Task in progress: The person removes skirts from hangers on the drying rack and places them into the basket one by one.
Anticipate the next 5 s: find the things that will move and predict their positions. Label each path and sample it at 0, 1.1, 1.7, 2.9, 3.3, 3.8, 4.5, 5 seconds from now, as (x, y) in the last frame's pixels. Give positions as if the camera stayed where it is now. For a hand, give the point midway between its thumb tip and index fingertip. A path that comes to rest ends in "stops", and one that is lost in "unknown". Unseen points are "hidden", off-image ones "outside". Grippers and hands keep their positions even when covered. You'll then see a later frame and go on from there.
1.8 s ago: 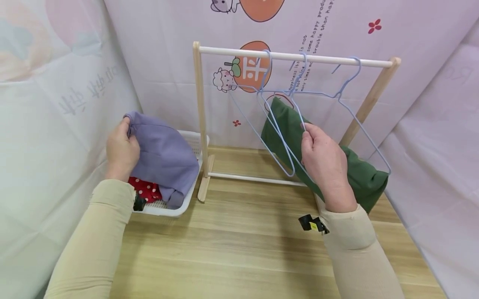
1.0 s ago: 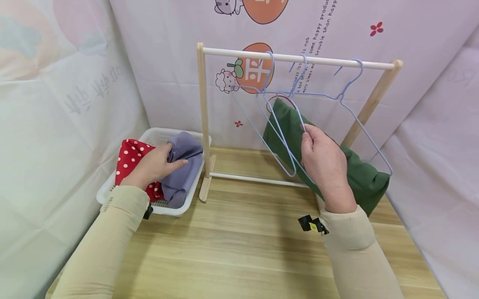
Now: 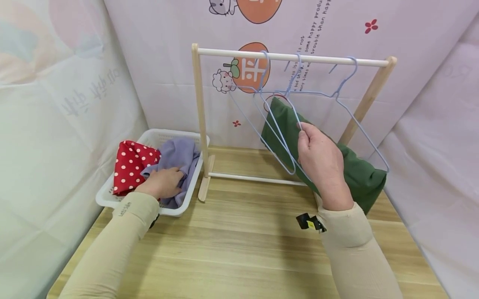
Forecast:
green skirt: (295, 148) (295, 148) (295, 148) (295, 148) (295, 148) (295, 148) (314, 160) (315, 166)
right hand: (304, 127) (307, 128) (306, 128) (320, 126) (338, 117) (359, 120) (354, 123) (350, 123)

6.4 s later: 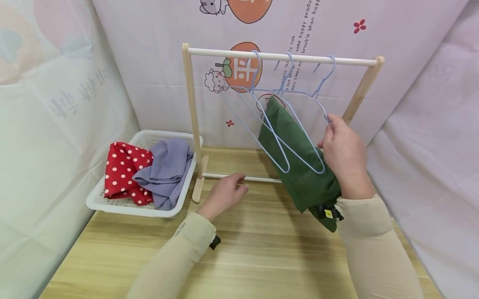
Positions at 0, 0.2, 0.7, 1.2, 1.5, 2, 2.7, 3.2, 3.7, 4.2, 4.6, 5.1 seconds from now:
green skirt: (301, 164) (301, 164) (302, 164) (301, 163) (297, 163) (292, 163) (287, 165) (283, 164) (279, 164) (276, 164) (273, 164) (270, 164)
blue wire hanger: (315, 120) (315, 121) (315, 120) (314, 120) (311, 120) (305, 120) stops
left hand: (252, 180) (258, 179) (269, 177) (280, 175) (283, 175) (282, 174) (270, 170) (262, 164) (256, 158) (249, 158) (245, 159) (242, 159)
right hand: (333, 118) (333, 118) (332, 118) (331, 118) (329, 118) (322, 119) stops

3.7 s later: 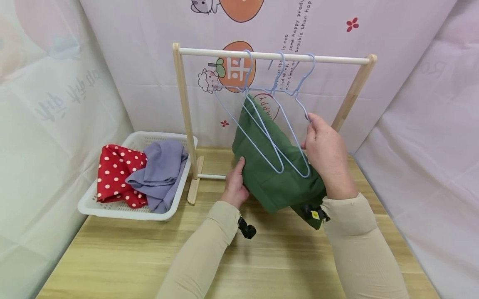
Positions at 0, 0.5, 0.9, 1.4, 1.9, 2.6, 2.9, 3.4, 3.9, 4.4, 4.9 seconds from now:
green skirt: (274, 164) (271, 164) (268, 164) (265, 164) (263, 163) (260, 164) (260, 165) (259, 166) (257, 166) stops
left hand: (251, 158) (244, 158) (240, 159) (237, 159) (234, 162) (230, 167) (229, 168) (227, 172) (225, 175) (220, 177) (216, 178)

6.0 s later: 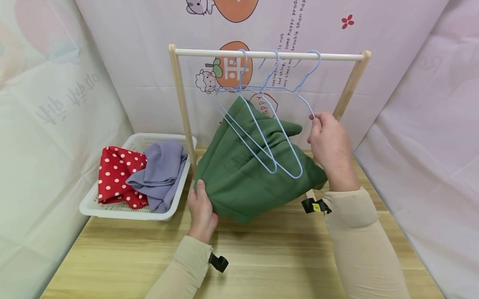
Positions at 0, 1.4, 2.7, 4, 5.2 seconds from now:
green skirt: (250, 166) (246, 167) (241, 169) (220, 193) (163, 187)
left hand: (207, 176) (191, 171) (183, 171) (166, 170) (134, 132)

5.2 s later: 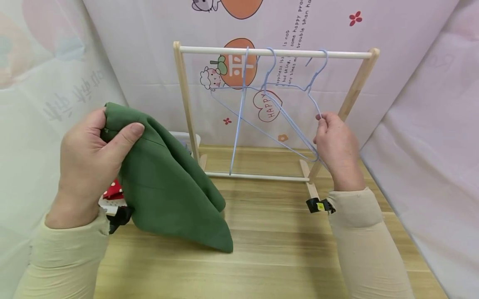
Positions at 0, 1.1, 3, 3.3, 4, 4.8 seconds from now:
green skirt: (168, 184) (146, 162) (102, 103) (116, 124) (142, 160) (155, 170)
left hand: (140, 130) (104, 95) (42, 25) unknown
right hand: (324, 117) (328, 118) (323, 117) (322, 118) (315, 121) (303, 131)

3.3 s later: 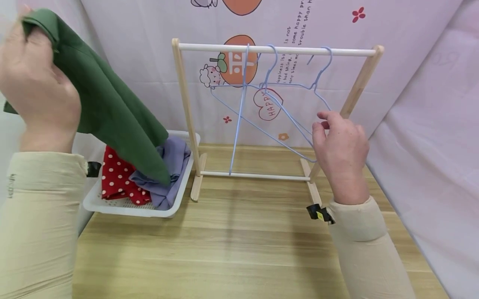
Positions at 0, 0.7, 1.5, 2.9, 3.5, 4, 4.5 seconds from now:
green skirt: (113, 122) (140, 160) (155, 170) (157, 169) (157, 168) (157, 166) (154, 163)
blue wire hanger: (264, 115) (264, 115) (265, 115) (297, 107) (291, 110) (278, 118) (272, 120)
right hand: (324, 117) (317, 120) (305, 130) (337, 122) (321, 126) (297, 137) (283, 142)

